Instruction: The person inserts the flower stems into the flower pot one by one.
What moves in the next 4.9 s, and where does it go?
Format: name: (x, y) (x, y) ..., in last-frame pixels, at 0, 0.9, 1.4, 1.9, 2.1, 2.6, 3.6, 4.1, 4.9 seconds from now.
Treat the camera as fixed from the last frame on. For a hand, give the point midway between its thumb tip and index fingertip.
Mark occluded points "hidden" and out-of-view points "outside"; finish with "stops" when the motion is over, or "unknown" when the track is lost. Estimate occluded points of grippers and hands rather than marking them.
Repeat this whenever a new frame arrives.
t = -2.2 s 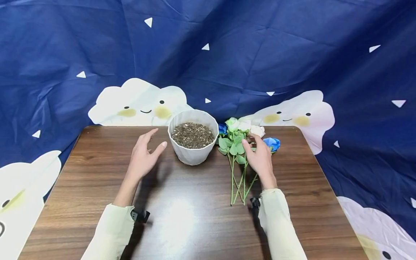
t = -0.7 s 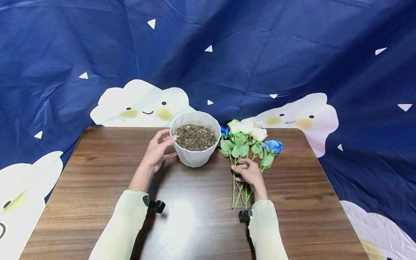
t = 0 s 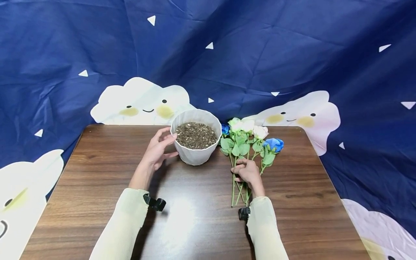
pale green rose: (236, 155) (239, 148) (250, 137) (254, 125) (255, 121) (259, 107) (249, 91) (238, 91) (218, 87)
right hand: (238, 166) (241, 157) (244, 148) (244, 138) (246, 133) (248, 116) (235, 102) (222, 102) (207, 104)

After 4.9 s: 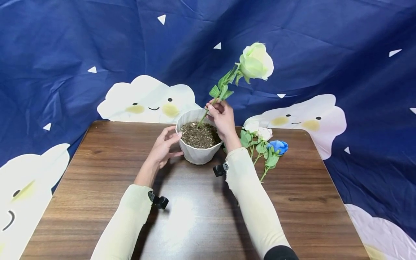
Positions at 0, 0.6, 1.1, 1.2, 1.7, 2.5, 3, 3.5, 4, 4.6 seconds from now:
pale green rose: (224, 87) (213, 81) (205, 82) (205, 82) (198, 85) (196, 85) stops
right hand: (213, 104) (206, 103) (202, 105) (202, 106) (198, 110) (197, 111) (214, 101) (229, 103) (243, 109) (256, 123)

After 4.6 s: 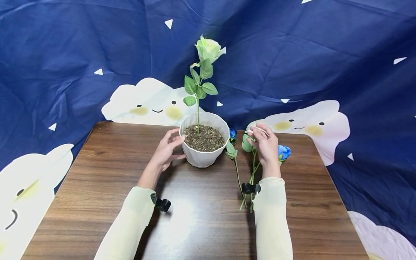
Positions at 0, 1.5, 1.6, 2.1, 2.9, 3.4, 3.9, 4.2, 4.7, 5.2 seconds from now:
white rose: (254, 158) (254, 158) (254, 158) (252, 159) (255, 159) (255, 157) (259, 148) (259, 145) (258, 142) (260, 135)
right hand: (260, 127) (263, 155) (262, 156) (256, 160) (258, 160) (258, 155) (259, 147) (260, 143) (263, 137) (263, 132)

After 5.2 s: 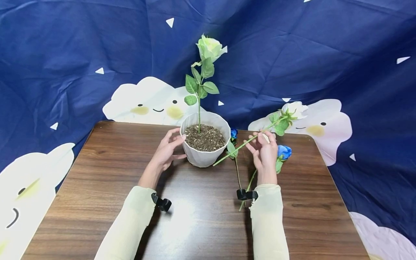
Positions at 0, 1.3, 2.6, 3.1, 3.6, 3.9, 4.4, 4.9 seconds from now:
white rose: (262, 132) (270, 112) (249, 96) (241, 92) (231, 89) (228, 87) (224, 88) (220, 90)
right hand: (264, 131) (267, 114) (244, 102) (236, 100) (228, 101) (225, 102) (220, 104) (217, 106)

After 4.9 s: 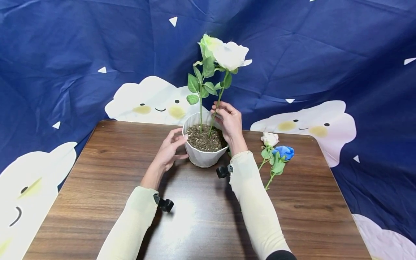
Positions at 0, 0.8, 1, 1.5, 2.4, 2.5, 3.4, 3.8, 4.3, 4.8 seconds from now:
white rose: (222, 90) (210, 90) (214, 90) (223, 89) stops
right hand: (220, 106) (212, 108) (215, 107) (238, 104) (264, 130) (265, 132) (273, 156) (270, 160) (264, 164) (264, 166)

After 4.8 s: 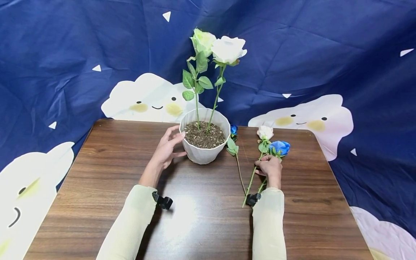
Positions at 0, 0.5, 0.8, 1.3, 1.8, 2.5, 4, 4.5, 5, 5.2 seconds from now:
pale pink rose: (259, 159) (261, 155) (263, 150) (266, 146) (271, 136) (275, 122) (260, 99) (244, 98) (236, 97) (233, 97)
right hand: (262, 162) (263, 157) (265, 153) (269, 145) (273, 136) (280, 120) (259, 105) (246, 104) (239, 105) (236, 105)

